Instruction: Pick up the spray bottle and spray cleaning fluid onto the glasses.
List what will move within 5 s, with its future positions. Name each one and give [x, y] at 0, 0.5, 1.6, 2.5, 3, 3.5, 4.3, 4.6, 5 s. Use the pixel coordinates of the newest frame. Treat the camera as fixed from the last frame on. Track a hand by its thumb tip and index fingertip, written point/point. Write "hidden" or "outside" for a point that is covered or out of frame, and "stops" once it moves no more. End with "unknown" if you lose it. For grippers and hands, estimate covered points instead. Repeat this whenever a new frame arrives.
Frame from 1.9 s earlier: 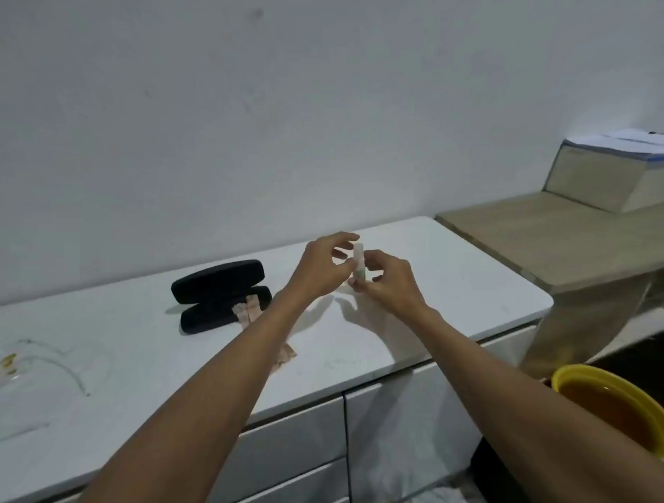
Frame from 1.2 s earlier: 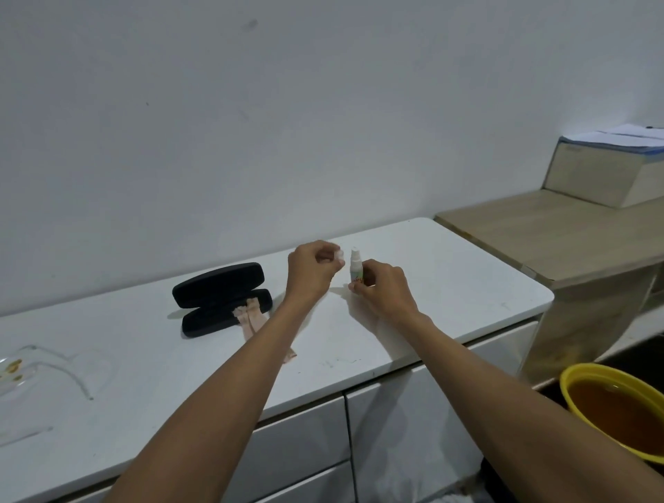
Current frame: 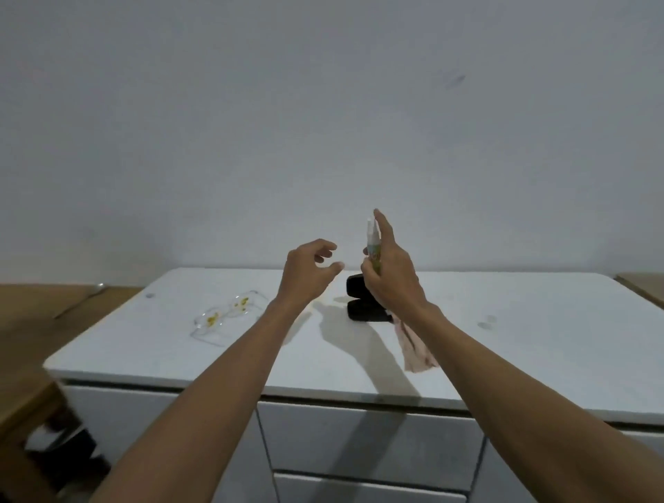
small spray bottle with green label: [372, 242] [274, 270] [313, 286] [271, 281] [267, 279] [232, 284] [281, 283] [275, 275] [273, 277]
clear-framed glasses: [227, 312] [227, 312] [237, 294] [252, 274] [252, 274] [245, 270] [237, 263] [239, 260] [241, 259]
left hand: [342, 266]/[336, 252] [188, 329]/[206, 307] [196, 303]/[194, 298] [203, 284]/[201, 278] [202, 283]/[201, 278] [196, 281]/[194, 275] [181, 273]/[175, 268] [184, 269]/[179, 265] [188, 268]/[182, 262]
right hand: [372, 260]/[376, 211] [280, 286]/[267, 246] [311, 289]/[305, 267] [269, 277]/[262, 252] [267, 277]/[262, 254] [231, 283]/[222, 253] [287, 265]/[276, 253] [277, 263]/[267, 249] [275, 264]/[264, 254]

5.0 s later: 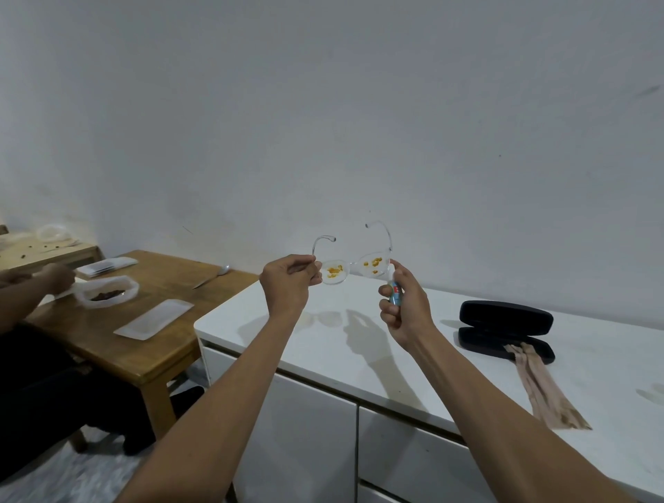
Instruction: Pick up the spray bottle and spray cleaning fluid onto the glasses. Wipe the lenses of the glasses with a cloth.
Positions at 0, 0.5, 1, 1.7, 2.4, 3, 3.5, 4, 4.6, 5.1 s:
small spray bottle with green label: [394, 288] [362, 291] [429, 285] outside outside outside stops
clear-framed glasses: [352, 264] [364, 256] [370, 270] [471, 298] [470, 298] [454, 299] [445, 295] [445, 294] [445, 297] [455, 293]
beige cleaning cloth: [545, 388] [545, 388] [545, 388] [545, 388] [545, 388] [536, 378] [510, 338] [463, 307] [458, 317] [464, 300]
left hand: [318, 266]/[315, 260] [327, 257]/[323, 252] [334, 270]/[331, 266] [432, 292]/[430, 289] [431, 291]/[428, 287] [414, 294]/[411, 290] [404, 292]/[405, 289] [403, 289]/[402, 286] [403, 292]/[405, 288] [416, 290]/[416, 286]
right hand: [395, 276]/[386, 264] [363, 276]/[355, 266] [428, 278]/[429, 266] outside [632, 331]/[641, 312] [539, 402]/[529, 388] [508, 330]/[504, 338] [476, 292]/[472, 290] [470, 300]/[458, 297] [481, 289]/[485, 284]

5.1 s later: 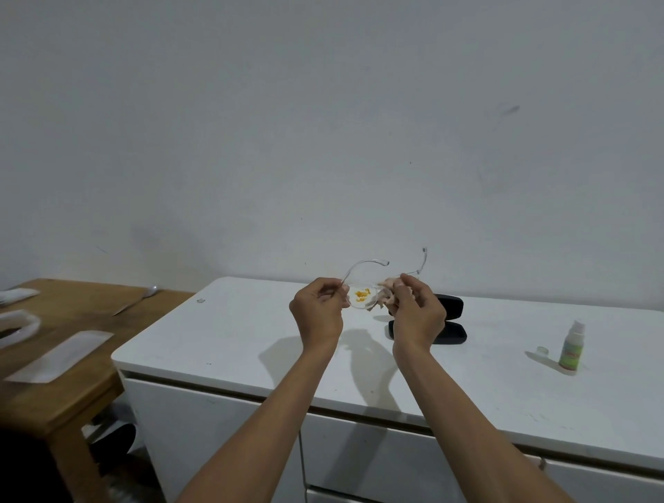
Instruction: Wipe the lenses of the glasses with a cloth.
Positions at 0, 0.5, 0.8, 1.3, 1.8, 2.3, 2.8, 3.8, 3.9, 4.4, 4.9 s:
clear-framed glasses: [377, 289] [369, 300] [374, 287] [365, 295] [367, 291] [370, 291] [364, 296] [385, 290] [385, 291] [374, 291] [380, 289]
beige cleaning cloth: [386, 295] [386, 318] [388, 290] [375, 314] [385, 298] [378, 307] [382, 306] [398, 287] [399, 287] [387, 313] [395, 292]
left hand: [343, 290]/[342, 287] [333, 297]/[332, 296] [339, 286]/[339, 286] [329, 290]/[329, 290] [329, 290]/[327, 294] [333, 291]/[333, 292] [328, 296]/[327, 300] [348, 290]/[346, 297] [346, 291]/[345, 297] [338, 290]/[335, 295] [345, 287]/[343, 293]
right hand: [399, 283]/[401, 278] [393, 302]/[389, 303] [403, 275]/[401, 273] [378, 299]/[378, 300] [396, 282]/[396, 280] [382, 284]/[381, 283] [390, 295]/[385, 295] [411, 276]/[406, 274] [414, 277]/[409, 276] [389, 296]/[387, 298] [404, 282]/[400, 278]

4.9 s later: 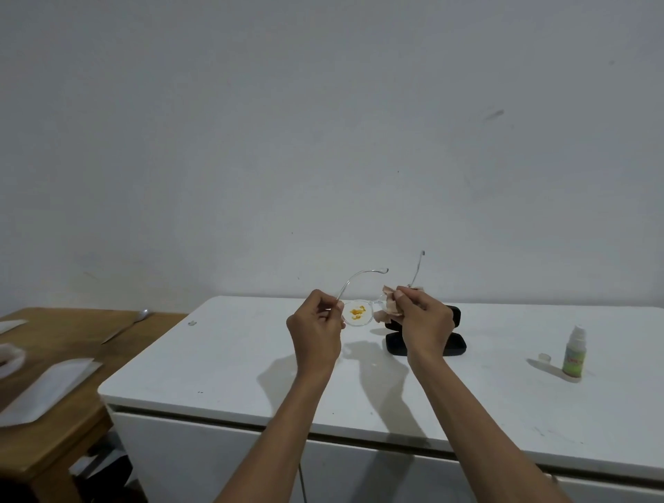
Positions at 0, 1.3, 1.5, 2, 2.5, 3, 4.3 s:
clear-framed glasses: [373, 305] [359, 288] [355, 280] [354, 272] [349, 276] [362, 273] [362, 275]
beige cleaning cloth: [389, 306] [334, 306] [328, 302] [334, 293] [331, 297] [337, 293] [348, 292]
left hand: [337, 304]/[335, 312] [320, 303]/[325, 306] [316, 292]/[319, 295] [320, 287]/[321, 295] [309, 287]/[310, 296] [323, 290]/[320, 299] [323, 293]/[321, 304]
right hand: [398, 295]/[393, 292] [340, 300]/[340, 294] [327, 295]/[327, 289] [341, 285]/[339, 280] [323, 296]/[323, 290] [345, 283]/[345, 276] [345, 290]/[337, 286]

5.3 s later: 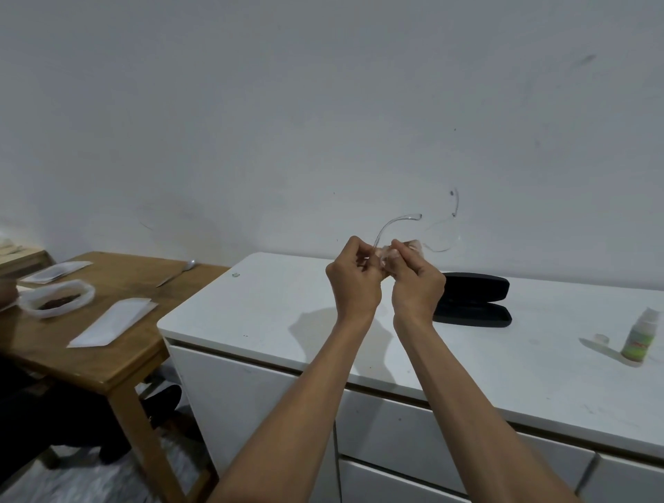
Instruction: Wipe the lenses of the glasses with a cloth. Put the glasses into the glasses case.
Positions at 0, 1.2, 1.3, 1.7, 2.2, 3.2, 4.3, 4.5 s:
clear-framed glasses: [420, 238] [337, 272] [333, 280] [311, 297] stops
beige cleaning cloth: [397, 253] [409, 288] [412, 291] [408, 293] [418, 284] [480, 275] [477, 287] [484, 294]
left hand: [375, 252]/[371, 261] [306, 275]/[309, 275] [300, 285]/[303, 283] [278, 302]/[283, 300] [265, 317]/[281, 293] [480, 237]/[476, 237] [454, 245]/[441, 240] [448, 258]/[443, 251]
right hand: [391, 255]/[390, 244] [407, 283]/[420, 254] [412, 284]/[434, 259] [405, 289]/[401, 290] [413, 274]/[408, 279] [496, 229]/[487, 229] [517, 247]/[514, 236] [516, 251]/[515, 253]

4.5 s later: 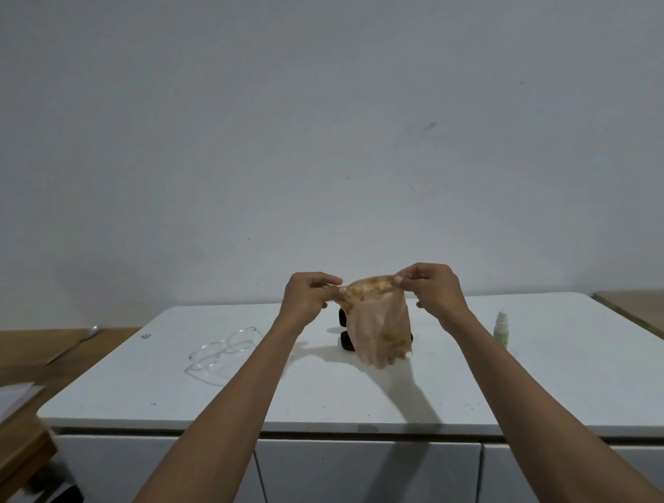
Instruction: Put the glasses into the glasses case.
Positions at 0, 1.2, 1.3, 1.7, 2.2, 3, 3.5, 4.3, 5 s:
clear-framed glasses: [223, 349] [223, 349] [223, 349] [223, 349] [223, 349] [223, 349] [223, 349] [239, 335] [369, 354]
beige cleaning cloth: [377, 320] [377, 388] [377, 389] [377, 393] [377, 388] [376, 385] stops
left hand: [345, 292]/[341, 286] [346, 359]/[339, 369] [342, 359]/[339, 366] [358, 352]/[353, 358] [331, 346]/[337, 350] [332, 355]/[333, 348] [194, 365]/[220, 350] [210, 335]/[210, 331] [336, 349]/[337, 346]
right hand: [397, 279]/[397, 280] [412, 357]/[405, 355] [409, 353]/[403, 352] [391, 351]/[395, 352] [400, 349]/[411, 347] [390, 349]/[375, 345] [286, 358]/[268, 347] [284, 316]/[278, 316] [406, 327]/[398, 323]

